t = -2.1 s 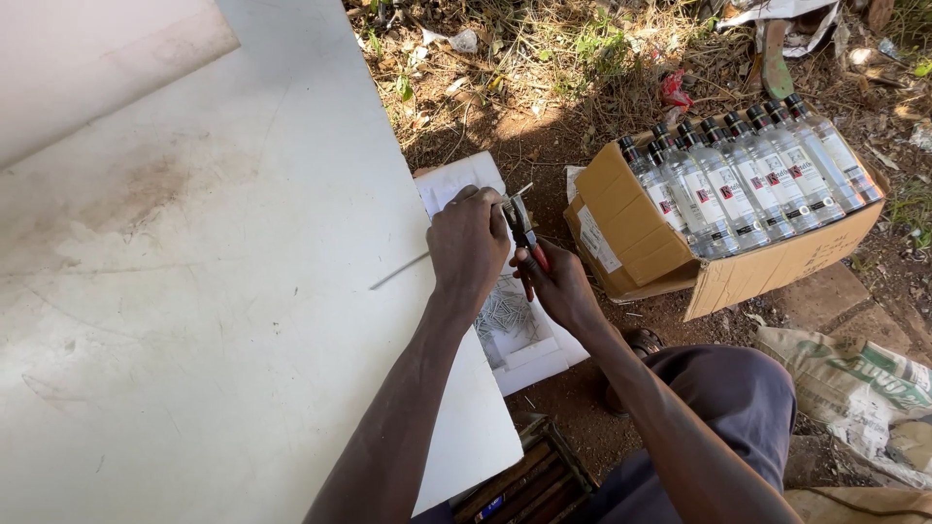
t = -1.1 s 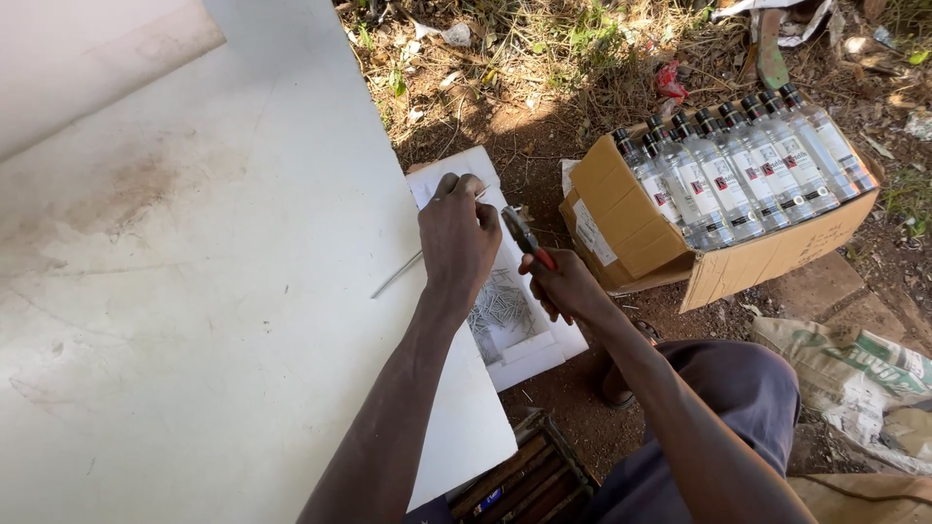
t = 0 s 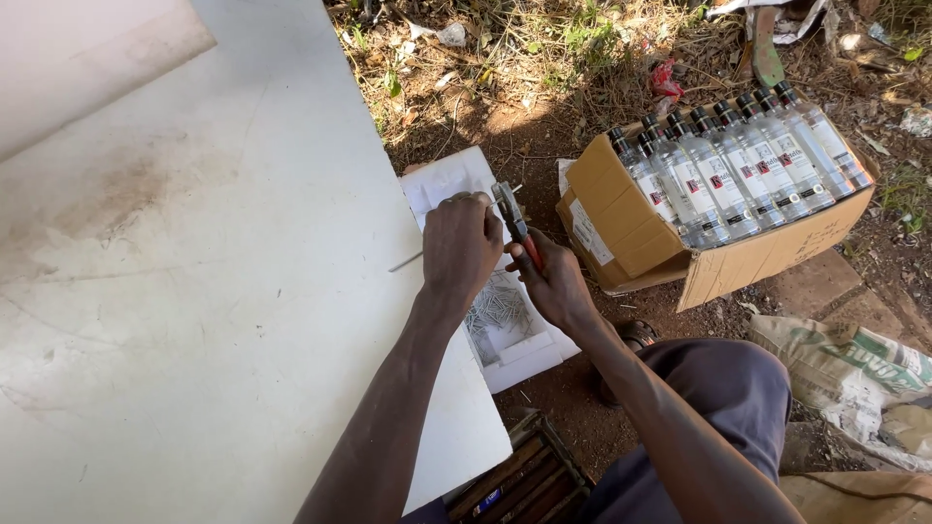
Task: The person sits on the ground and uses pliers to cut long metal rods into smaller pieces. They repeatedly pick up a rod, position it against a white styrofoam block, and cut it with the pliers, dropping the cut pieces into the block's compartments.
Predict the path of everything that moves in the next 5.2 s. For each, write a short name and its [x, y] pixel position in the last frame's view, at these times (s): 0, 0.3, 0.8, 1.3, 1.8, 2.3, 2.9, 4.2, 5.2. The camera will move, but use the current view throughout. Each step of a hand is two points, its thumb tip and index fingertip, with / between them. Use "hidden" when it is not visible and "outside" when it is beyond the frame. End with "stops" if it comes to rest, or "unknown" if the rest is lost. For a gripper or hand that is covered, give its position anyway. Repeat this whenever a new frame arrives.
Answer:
red-handled pliers: [520, 231] [513, 228] [525, 226] [528, 239] [521, 253] [533, 260] [527, 272] [527, 228] [526, 254]
short thin metal rod: [454, 229] [462, 230] [468, 226] [465, 228] [456, 234] [453, 228] [470, 214] [492, 217] [483, 216]
left hand: [483, 213]/[485, 228] [489, 218]/[491, 228] [498, 212]/[499, 213] [490, 211]/[489, 212] [490, 204]/[489, 212] [481, 205]/[487, 199] [484, 200]/[489, 192] [499, 211]/[500, 228] [495, 205]/[499, 219]
right hand: [514, 245]/[509, 251] [510, 244]/[508, 253] [517, 239]/[520, 261] [517, 247]/[516, 268] [513, 244]/[514, 274] [528, 269]/[526, 281] [522, 264]/[517, 278] [518, 243]/[521, 266] [522, 246]/[515, 278]

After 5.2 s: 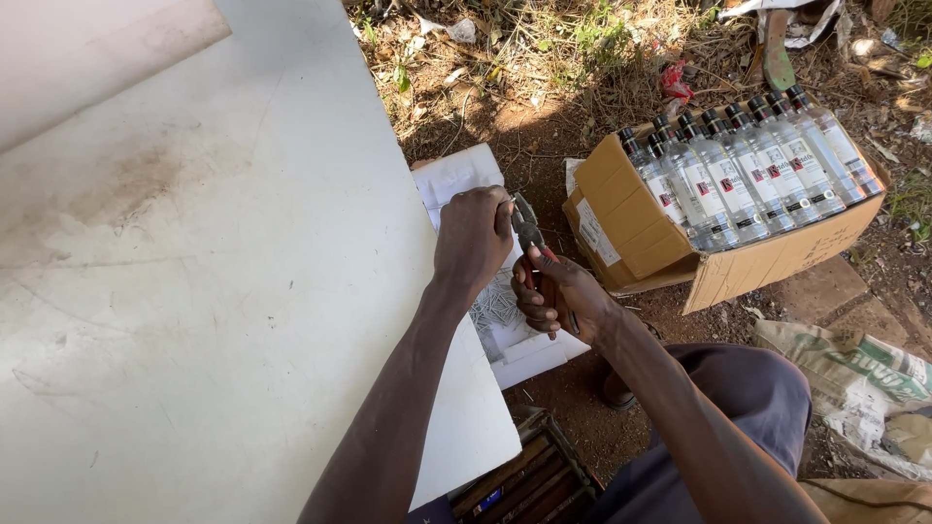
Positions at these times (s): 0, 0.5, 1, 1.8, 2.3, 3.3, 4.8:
red-handled pliers: [534, 252] [538, 252] [527, 275] [543, 229] [533, 226] [574, 220] [535, 266]
short thin metal rod: [492, 213] [497, 212] [493, 198] [509, 204] [518, 204] [547, 199] [514, 181]
left hand: [505, 202]/[508, 216] [502, 192]/[509, 209] [493, 198]/[507, 191] [503, 210]/[509, 210] [507, 212]/[511, 218] [513, 209]/[522, 213] [491, 198]/[501, 214]
right hand: [531, 244]/[523, 276] [535, 253]/[526, 281] [522, 266]/[510, 285] [533, 244]/[534, 248] [524, 242]/[526, 253] [561, 225]/[559, 257] [525, 266]/[520, 282]

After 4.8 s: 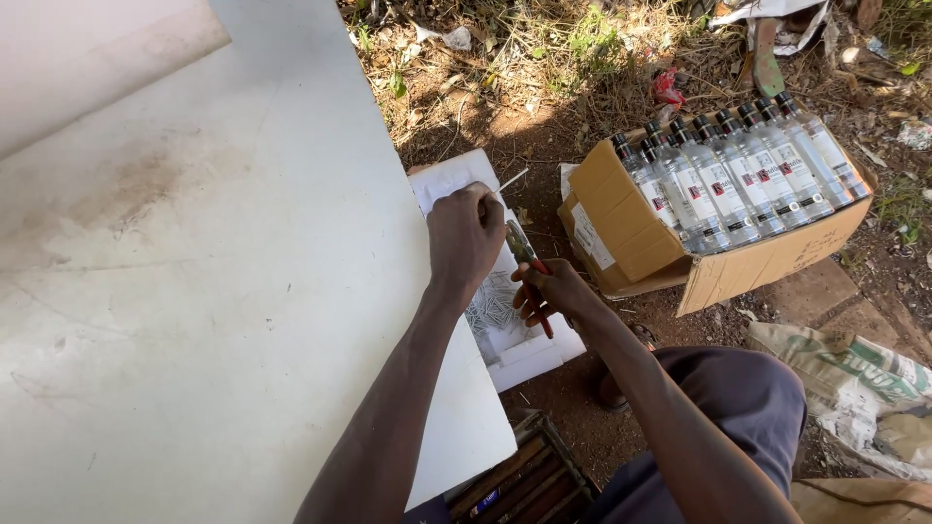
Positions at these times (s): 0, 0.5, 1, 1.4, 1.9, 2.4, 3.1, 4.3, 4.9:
red-handled pliers: [530, 268] [536, 266] [541, 231] [539, 224] [542, 226] [542, 229] [551, 237] [536, 282] [535, 274]
short thin metal rod: [508, 183] [506, 179] [518, 194] [527, 203] [532, 204] [529, 204] [526, 198] hidden hidden
left hand: [486, 200]/[496, 217] [487, 196]/[495, 213] [497, 203]/[501, 224] [505, 213]/[505, 237] [507, 217]/[505, 243] [507, 213]/[508, 236] [505, 213]/[501, 240] [498, 217]/[498, 224] [507, 211]/[486, 193]
right hand: [520, 268]/[514, 284] [532, 265]/[522, 282] [530, 245]/[528, 262] [531, 237]/[528, 258] [532, 236]/[535, 264] [528, 236]/[525, 265] [542, 248]/[540, 269] [523, 277]/[526, 297] [531, 268]/[519, 282]

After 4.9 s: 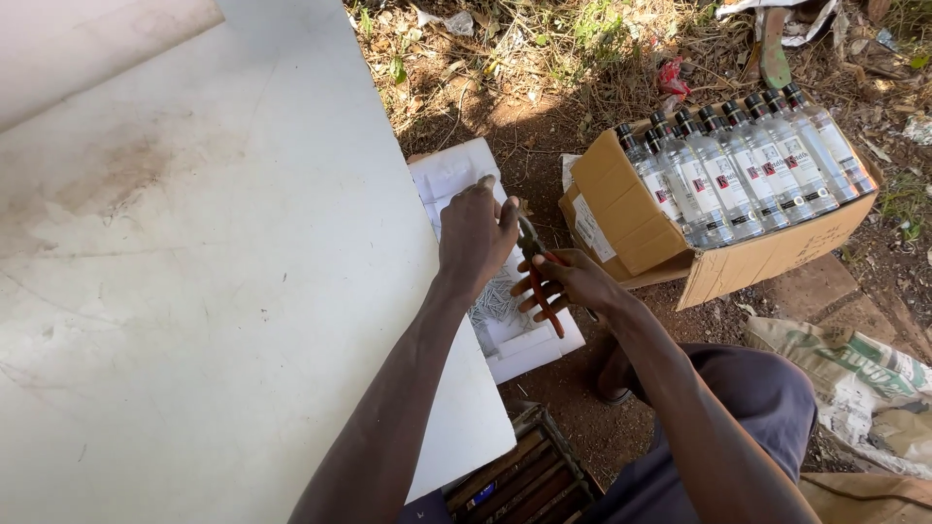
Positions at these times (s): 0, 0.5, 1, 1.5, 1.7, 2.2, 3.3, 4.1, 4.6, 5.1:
red-handled pliers: [540, 266] [567, 257] [558, 242] [553, 228] [548, 236] [540, 231] [551, 234] [532, 245] [536, 220] [532, 232]
left hand: [513, 201]/[492, 182] [567, 216]/[552, 248] [561, 223]/[561, 239] [558, 209]/[563, 227] [550, 208]/[554, 230] [538, 200]/[543, 220] [538, 198]/[545, 202] [515, 245]/[506, 230] unknown
right hand: [536, 260]/[524, 274] [587, 261]/[564, 270] [675, 224]/[659, 228] [652, 359]/[656, 376] [637, 389]/[654, 371] [654, 384]/[660, 376] [592, 327]/[594, 323] [521, 277]/[526, 290] [517, 235]/[508, 250] [526, 243]/[516, 251]

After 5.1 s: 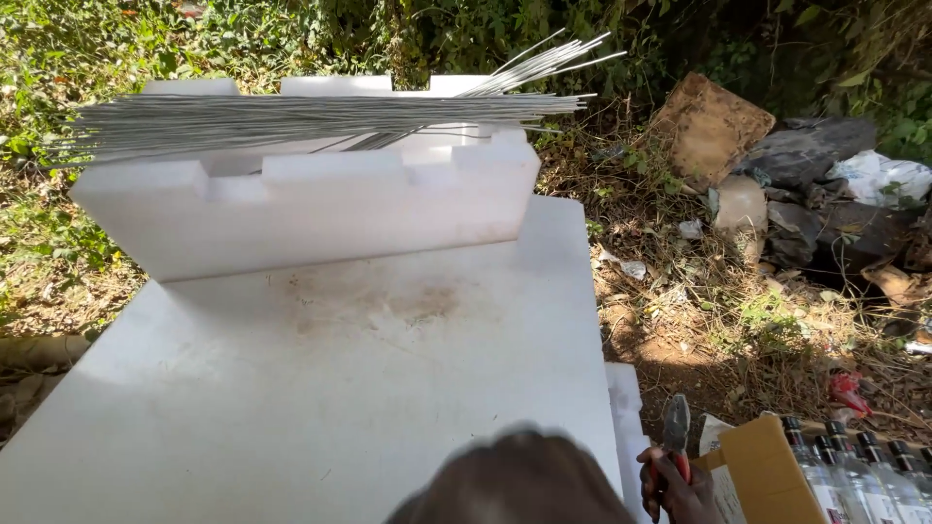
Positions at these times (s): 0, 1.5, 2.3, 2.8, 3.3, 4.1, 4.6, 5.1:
red-handled pliers: [674, 448] [675, 456] [720, 472] [749, 465] [738, 457] [733, 458] [735, 460] [747, 474]
long thin metal rod: hidden [340, 126] [489, 365] [500, 386] [530, 434] [515, 419] [510, 417] [508, 424]
left hand: [645, 412]/[658, 400] [449, 116]/[455, 117] [599, 379]/[611, 372] [629, 402]/[633, 399] [698, 426]/[698, 417] [695, 437]/[695, 435] [697, 438]/[692, 435] [696, 431]/[693, 426]
right hand: [666, 456]/[651, 458] [662, 463]/[646, 471] [708, 480]/[696, 486] [741, 472]/[723, 489] [729, 464]/[717, 486] [720, 467]/[718, 491] [723, 463]/[712, 494] [731, 474]/[729, 516]

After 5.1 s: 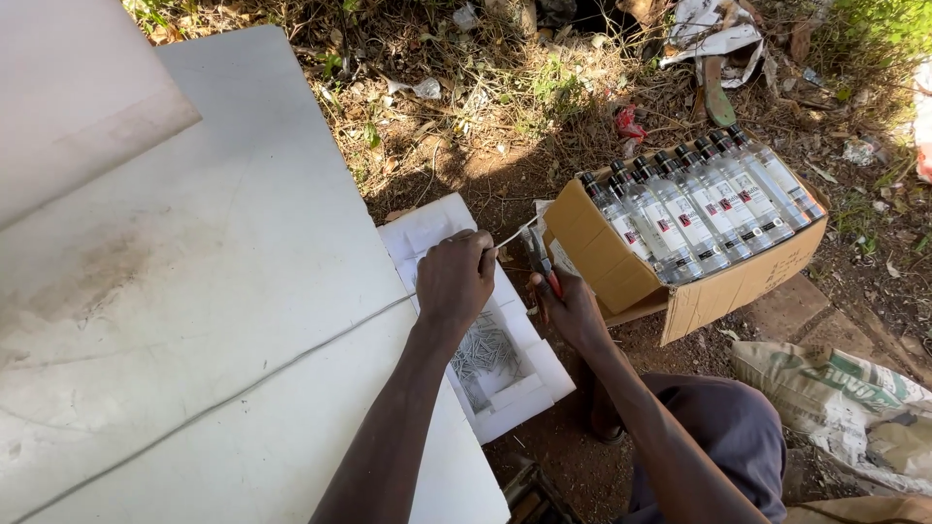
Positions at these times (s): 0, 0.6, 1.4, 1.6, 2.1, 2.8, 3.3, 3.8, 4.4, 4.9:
red-handled pliers: [543, 266] [523, 289] [518, 282] [532, 272] [500, 330] [521, 318] [506, 331] [514, 335] [520, 242] [522, 293]
long thin metal rod: [306, 354] [284, 348] [276, 345] [304, 366] [284, 366] [335, 345] [324, 342] [316, 345] [281, 359] [302, 380]
left hand: [489, 254]/[487, 250] [483, 255]/[481, 253] [468, 250]/[469, 252] [463, 245]/[463, 246] [466, 246]/[468, 243] [454, 249]/[461, 250] [455, 247]/[461, 248] [461, 246]/[465, 240] [473, 229]/[475, 215] [468, 255]/[468, 251]
right hand: [530, 275]/[543, 308] [521, 280]/[513, 306] [518, 275]/[510, 301] [530, 296]/[533, 308] [493, 323]/[495, 340] [523, 327]/[529, 333] [517, 345]/[518, 344] [522, 345]/[524, 352] [528, 264]/[537, 250] [525, 314]/[533, 323]

